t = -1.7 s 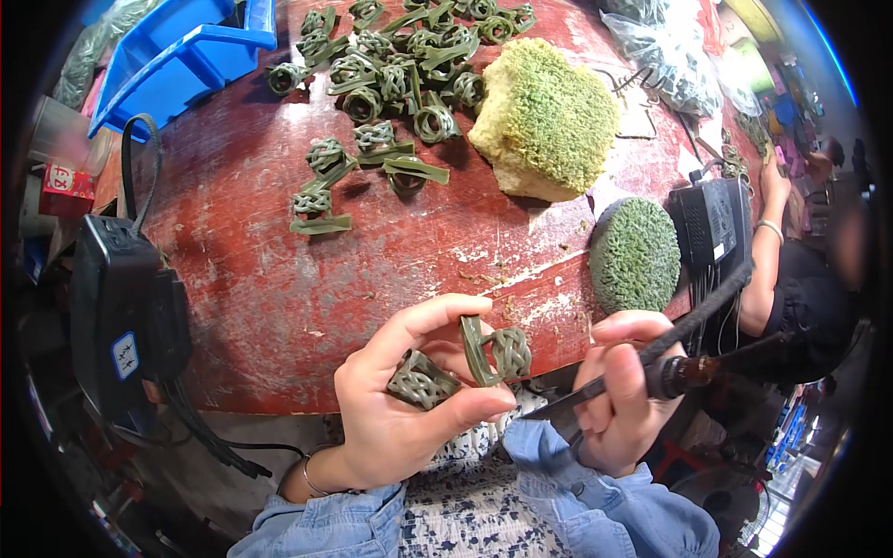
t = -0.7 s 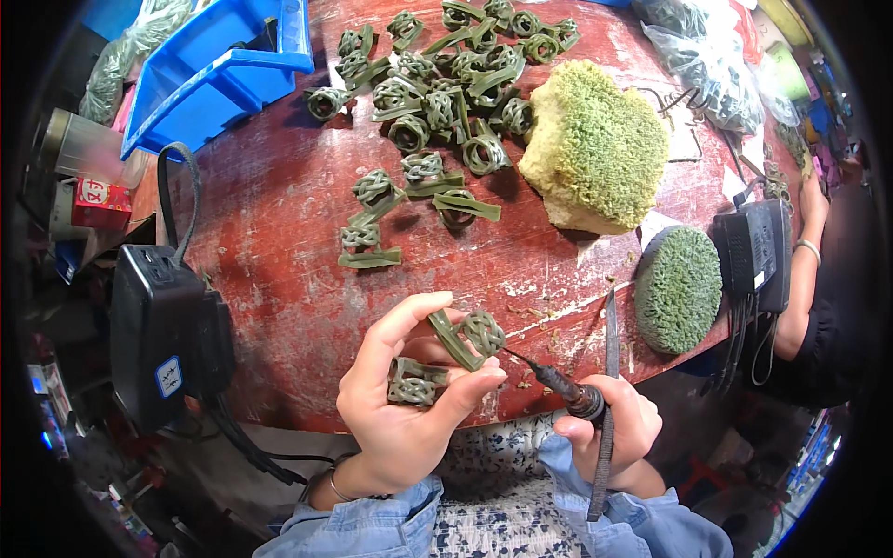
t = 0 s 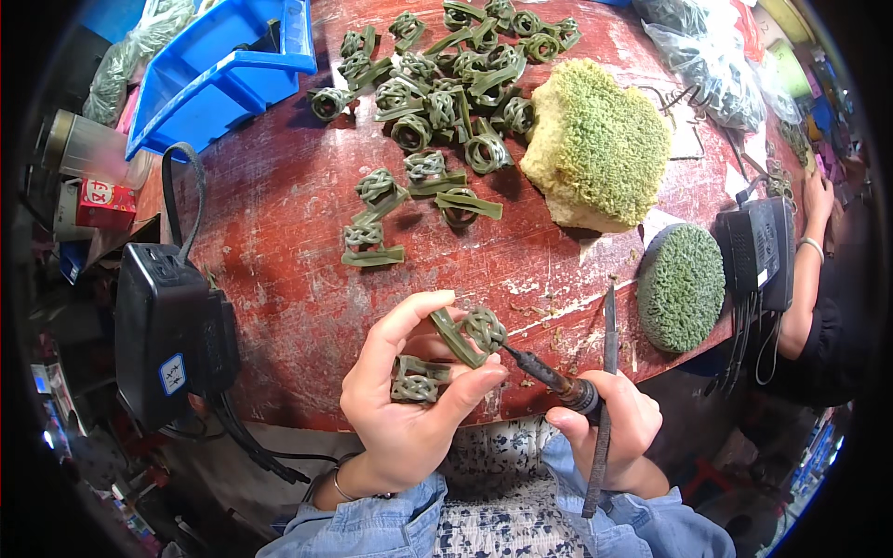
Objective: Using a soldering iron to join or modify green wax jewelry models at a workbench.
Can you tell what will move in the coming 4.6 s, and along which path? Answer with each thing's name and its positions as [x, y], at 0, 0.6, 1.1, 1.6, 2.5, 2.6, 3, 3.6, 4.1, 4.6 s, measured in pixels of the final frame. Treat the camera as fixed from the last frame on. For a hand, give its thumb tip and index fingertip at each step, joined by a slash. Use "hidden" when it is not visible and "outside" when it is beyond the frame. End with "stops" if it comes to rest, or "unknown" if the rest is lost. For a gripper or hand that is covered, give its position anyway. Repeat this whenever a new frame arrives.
soldering iron: [558, 384] [572, 385] [587, 376] [612, 372] [630, 364] [633, 361] [624, 353] [692, 353] [707, 409] [712, 439]
flat metal file: [608, 395] [614, 396] [620, 393] [627, 391] [632, 390] [635, 388] [631, 384] [668, 365] [663, 392] [680, 409]
green wax ring model: [472, 333] [469, 332] [478, 341] [534, 370] [506, 358] [493, 346] [386, 348] [397, 321] hidden hidden
green wax ring model: [417, 379] [415, 380] [416, 387] [463, 471] [438, 408] [427, 382] [362, 363] [370, 329] [412, 372] [442, 404]
green wax ring model: [367, 243] [367, 243] [367, 243] [367, 243] [367, 243] [367, 243] [367, 243] [463, 299] [509, 353] [545, 397]
left hand: [495, 363]/[439, 294] [493, 364]/[436, 294] [499, 376]/[446, 297] [512, 412]/[513, 378] [499, 386]/[500, 319] [488, 384]/[500, 314] [412, 345]/[434, 307] [447, 315]/[421, 288] [504, 379]/[471, 354] [536, 442]/[526, 365]
right hand: [532, 416]/[582, 380] [539, 419]/[587, 380] [554, 413]/[594, 376] [574, 406]/[594, 376] [615, 398]/[603, 376] [617, 396]/[605, 377] [611, 392]/[601, 376] [631, 367]/[635, 342] [638, 386]/[618, 351] [645, 416]/[634, 387]

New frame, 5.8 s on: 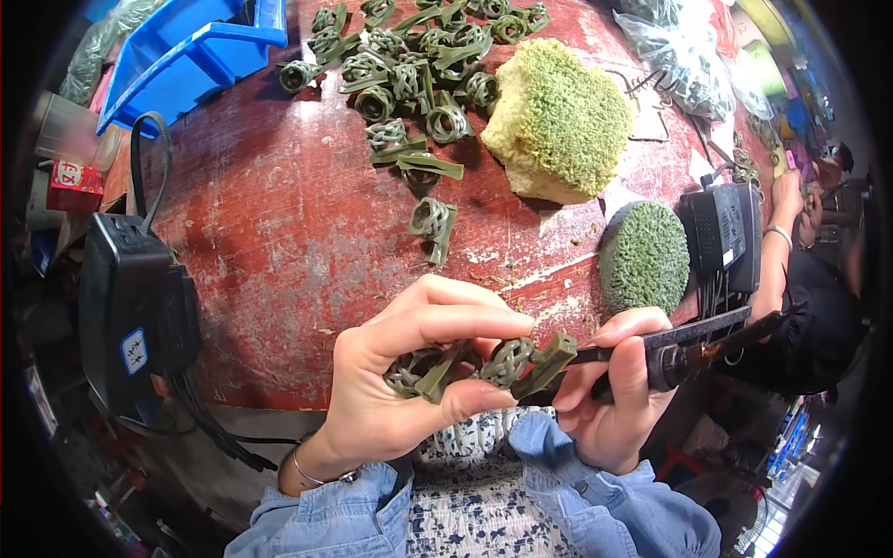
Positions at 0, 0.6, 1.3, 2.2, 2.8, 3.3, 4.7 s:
soldering iron: [691, 359] [690, 386] [687, 361] [686, 389] [691, 386] [695, 390] [646, 388]
flat metal file: [656, 339] [660, 356] [653, 344] [656, 362] [656, 360] [657, 363] [627, 347]
left hand: [516, 403]/[505, 325] [524, 399]/[512, 327] [523, 396]/[513, 328] [516, 384]/[525, 318] [517, 388]/[521, 319] [517, 388]/[510, 323] [507, 377]/[515, 315]
right hand: [637, 342]/[603, 336] [617, 355]/[598, 337] [618, 340]/[596, 333] [615, 356]/[595, 345] [629, 354]/[607, 341] [634, 355]/[605, 345] [553, 393]/[555, 363]

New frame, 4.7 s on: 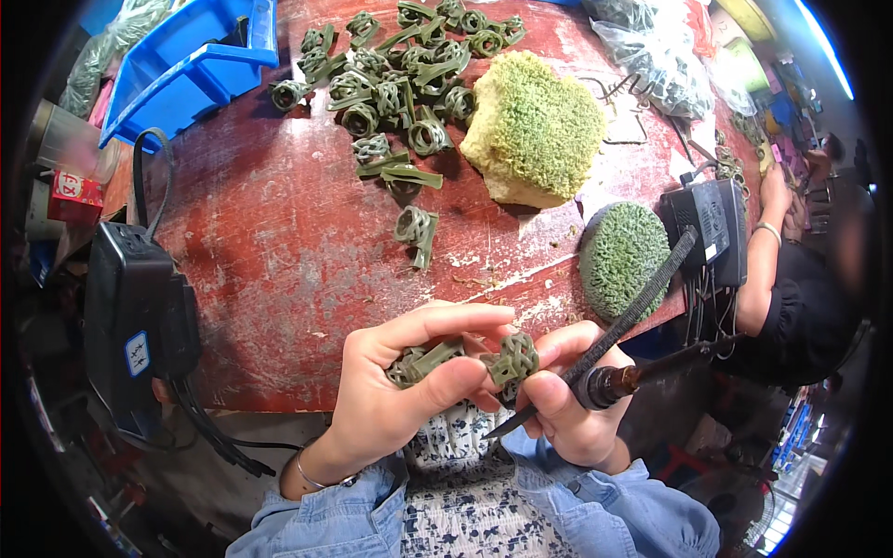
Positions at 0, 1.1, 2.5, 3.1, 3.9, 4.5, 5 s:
soldering iron: [628, 378] [614, 360] [538, 361] [526, 364] [526, 362] [532, 360] [536, 360]
flat metal file: [607, 339] [604, 321] [586, 382] stops
green wax ring model: [420, 364] [412, 372] [380, 366] stops
green wax ring model: [511, 363] [497, 336] [448, 311] stops
left hand: [485, 365]/[497, 312] [474, 352]/[470, 324] [432, 336]/[425, 307] [426, 334]/[423, 303] unknown
right hand: [536, 386]/[537, 357] [528, 356]/[518, 334] [511, 393]/[555, 359] [504, 392]/[551, 359] [504, 393]/[551, 358] [509, 387]/[551, 361] [511, 384]/[553, 362]

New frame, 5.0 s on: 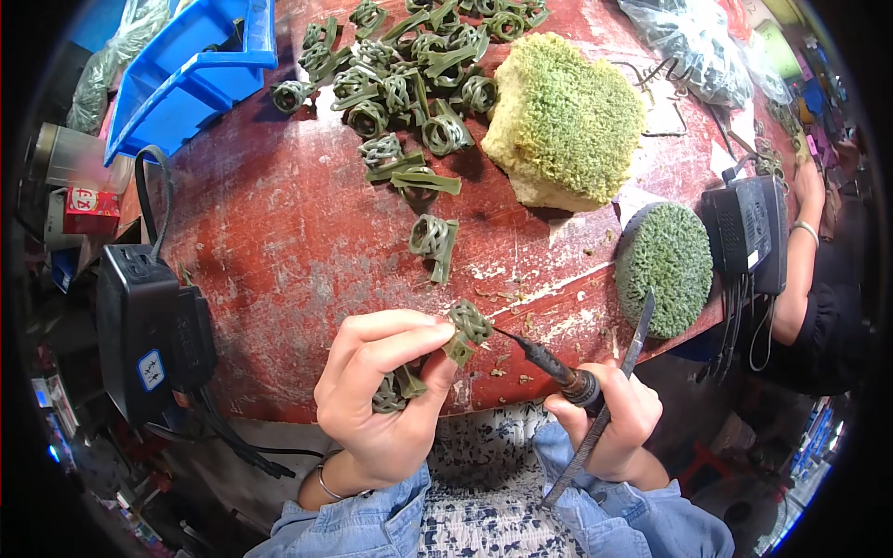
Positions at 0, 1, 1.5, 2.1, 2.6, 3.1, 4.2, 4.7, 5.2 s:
soldering iron: [562, 375] [569, 378] [568, 376] [587, 385] [627, 387] [609, 389] [562, 375] [663, 282] [564, 378]
flat metal file: [611, 400] [612, 403] [613, 403] [611, 411] [614, 411] [600, 415] [613, 404] [683, 354] [617, 402]
green wax ring model: [396, 389] [401, 398] [415, 409] [420, 398] [409, 416] [414, 416] [405, 398] stops
green wax ring model: [466, 328] [473, 338] [480, 346] [497, 364] [521, 387] [517, 385] [469, 328] [461, 338] [467, 329]
left hand: [447, 352]/[441, 331] [448, 358]/[448, 332] [455, 366]/[461, 346] [465, 384]/[483, 367] [474, 384]/[471, 359] [497, 404]/[482, 366] [455, 349]/[445, 326] [446, 357]/[434, 334] [448, 350]/[440, 325]
right hand: [535, 400]/[580, 378] [536, 406]/[581, 373] [537, 405]/[579, 373] [528, 419]/[560, 364] [521, 414]/[542, 375] [514, 418]/[532, 380] [538, 401]/[580, 370] [636, 308]/[674, 300] [536, 406]/[584, 373]

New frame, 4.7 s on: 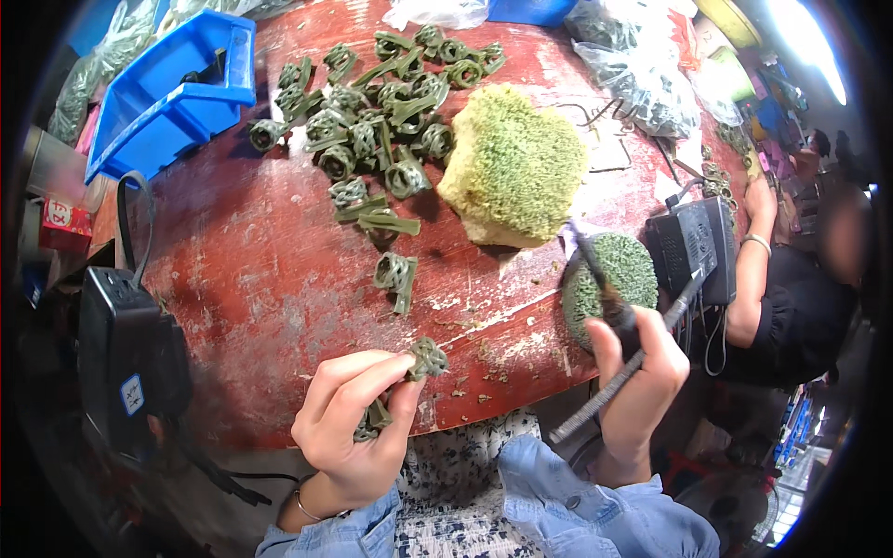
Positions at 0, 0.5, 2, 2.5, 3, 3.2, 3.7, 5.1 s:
soldering iron: [611, 300] [524, 393] [527, 392] [517, 393] [519, 394] [514, 391] [518, 391] [524, 390]
flat metal file: [635, 363] [576, 411] [572, 413] [570, 411] [572, 411] stops
right hand: [587, 325]/[622, 315] [500, 419]/[542, 388] [498, 418]/[540, 390] [494, 419]/[537, 388] [497, 419]/[539, 389] [496, 416]/[536, 390] [499, 417]/[537, 390] [506, 414]/[546, 387]

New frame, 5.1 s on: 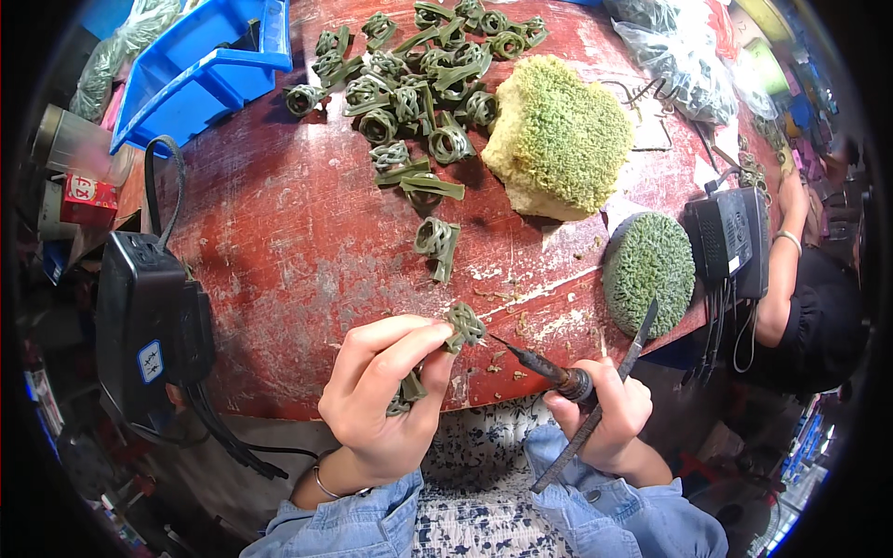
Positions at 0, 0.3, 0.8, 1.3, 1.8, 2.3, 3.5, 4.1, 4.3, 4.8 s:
soldering iron: [555, 374] [550, 370] [552, 368] [547, 367] [585, 361] [638, 305] [688, 367] [693, 379] [693, 392] [688, 408]
flat metal file: [607, 398] [604, 395] [604, 394] [603, 393] [623, 392] [657, 370] [637, 354] [645, 360] [646, 365] [655, 377]
green wax ring model: [403, 393] [405, 394] [406, 393] [405, 393] [411, 398] [403, 397] [456, 375] [466, 373] [465, 371] [456, 374]
green wax ring model: [463, 326] [462, 326] [464, 326] [460, 327] [466, 330] [467, 335] [530, 352] [541, 351] [541, 353] [539, 363]
left hand: [441, 347]/[443, 325] [440, 350]/[442, 325] [439, 348]/[444, 326] [435, 351]/[440, 325] [445, 350]/[448, 329] [446, 356]/[438, 334] [517, 372]/[527, 316] [527, 372]/[533, 323] [525, 372]/[532, 324] [515, 376]/[532, 344]
right hand: [535, 398]/[577, 371] [534, 393]/[575, 370] [534, 393]/[574, 366] [534, 392]/[573, 368] [558, 380]/[596, 354] [608, 342]/[633, 331] [618, 353]/[598, 341] [624, 356]/[604, 341] [620, 362]/[603, 345] [609, 374]/[590, 363]

